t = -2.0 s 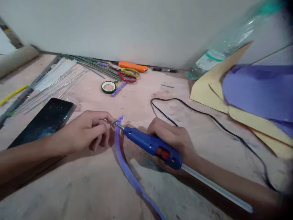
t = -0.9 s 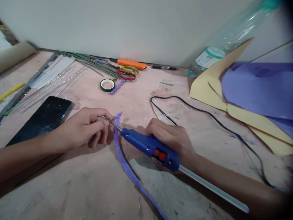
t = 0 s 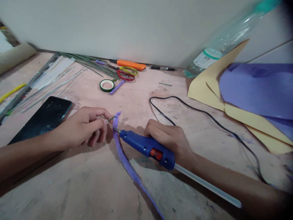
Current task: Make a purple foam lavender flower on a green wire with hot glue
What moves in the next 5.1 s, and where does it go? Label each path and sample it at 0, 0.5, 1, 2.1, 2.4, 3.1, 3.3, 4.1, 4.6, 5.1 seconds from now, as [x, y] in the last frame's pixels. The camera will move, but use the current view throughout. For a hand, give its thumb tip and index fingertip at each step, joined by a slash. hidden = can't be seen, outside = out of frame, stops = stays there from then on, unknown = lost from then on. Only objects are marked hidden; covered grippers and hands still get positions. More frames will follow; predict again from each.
blue hot glue gun: [148, 148] [150, 137] [164, 106] [168, 107] stops
green wire with purple foam strip: [115, 123] [116, 120] [123, 133] [131, 142] [126, 142] [125, 147] [123, 145] [123, 142] [127, 143] [127, 143]
left hand: [107, 123]/[111, 129] [109, 121]/[111, 126] [116, 132]/[119, 136] [135, 169]/[134, 156] [132, 159]/[134, 169] [115, 132]/[123, 175] [117, 134]/[126, 162] [128, 149]/[130, 165] [130, 150]/[132, 159] [130, 149]/[132, 152]
right hand: [145, 144]/[151, 144] [149, 137]/[145, 131] [168, 109]/[159, 104] [135, 128]/[137, 153] [134, 131]/[132, 140] [126, 132]/[139, 159] [123, 133]/[131, 156] [121, 135]/[133, 147] [134, 126]/[142, 153] [130, 133]/[140, 159]

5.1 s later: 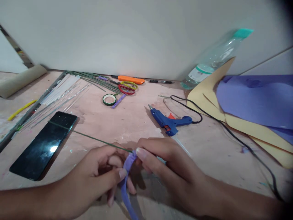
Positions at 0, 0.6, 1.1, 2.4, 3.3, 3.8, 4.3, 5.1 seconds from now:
green wire with purple foam strip: [130, 159] [130, 154] [129, 157] [130, 163] [127, 160] [128, 166] [126, 170] [127, 170]
left hand: [134, 167]/[135, 168] [136, 169]/[137, 174] [125, 150]/[128, 164] [121, 153]/[116, 177] [137, 172]/[130, 179] [137, 185]/[135, 171] [118, 145]/[126, 169] [118, 147]/[126, 171]
right hand: [133, 151]/[143, 177] [132, 146]/[137, 161] [134, 150]/[134, 162] [136, 152]/[132, 168] [133, 151]/[142, 170] [132, 158]/[141, 174] [133, 163]/[139, 176] [129, 161]/[138, 182]

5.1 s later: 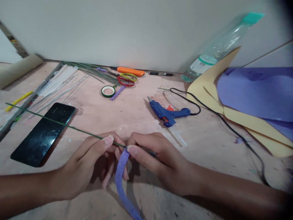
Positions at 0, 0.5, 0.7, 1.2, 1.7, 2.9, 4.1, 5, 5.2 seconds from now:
green wire with purple foam strip: [125, 156] [122, 152] [121, 152] [123, 151] [124, 148] [122, 142] [122, 145] [122, 149] [123, 146]
left hand: [116, 135]/[124, 158] [117, 132]/[126, 153] [121, 133]/[126, 153] [123, 134]/[129, 158] [119, 130]/[127, 157] [115, 130]/[124, 151] [118, 131]/[125, 147] [119, 134]/[125, 157] [117, 133]/[125, 154]
right hand: [126, 147]/[135, 166] [125, 147]/[127, 158] [123, 149]/[128, 159] [128, 146]/[126, 155] [126, 142]/[128, 155] [125, 135]/[126, 141] [129, 148]/[125, 144] [127, 142]/[129, 151] [126, 142]/[128, 149]

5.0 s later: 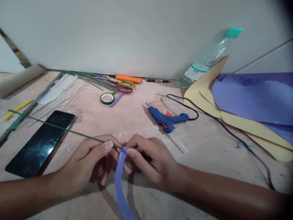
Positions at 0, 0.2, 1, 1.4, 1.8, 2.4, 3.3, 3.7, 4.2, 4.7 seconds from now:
green wire with purple foam strip: [122, 156] [122, 153] [121, 151] [122, 151] [122, 150] [120, 154] [119, 152] [117, 154] [119, 155] [122, 152]
left hand: [118, 141]/[125, 165] [116, 140]/[125, 162] [117, 140]/[122, 154] [116, 141]/[122, 154] [117, 140]/[122, 153] [117, 142]/[121, 155] [117, 141]/[121, 155] [123, 141]/[127, 160] [123, 144]/[121, 162] [124, 141]/[126, 167]
right hand: [126, 149]/[129, 159] [125, 150]/[128, 156] [125, 147]/[127, 152] [125, 139]/[126, 154] [126, 146]/[125, 152] [125, 150]/[126, 152] [124, 147]/[126, 161] [124, 152]/[127, 162] [123, 151]/[131, 164] [126, 143]/[133, 160]

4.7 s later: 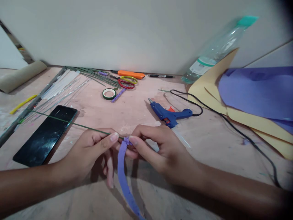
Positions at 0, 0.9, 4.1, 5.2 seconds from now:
green wire with purple foam strip: [123, 145] [127, 143] [128, 134] [128, 132]
left hand: [126, 134]/[127, 160] [115, 148]/[133, 143] [69, 120]/[52, 114] [59, 118]/[52, 108]
right hand: [128, 137]/[134, 154] [129, 140]/[133, 150] [135, 129]/[141, 138] [134, 126]/[140, 136]

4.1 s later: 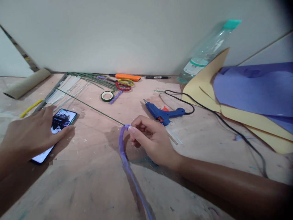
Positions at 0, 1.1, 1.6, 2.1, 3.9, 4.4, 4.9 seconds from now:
black smartphone: [55, 133] [49, 132] [50, 134] [55, 128] [57, 124] [50, 123] [36, 121]
left hand: [71, 121]/[57, 116] [63, 120]/[56, 111] [69, 118]/[62, 114] [67, 121]/[61, 108] [58, 128]/[60, 114] unknown

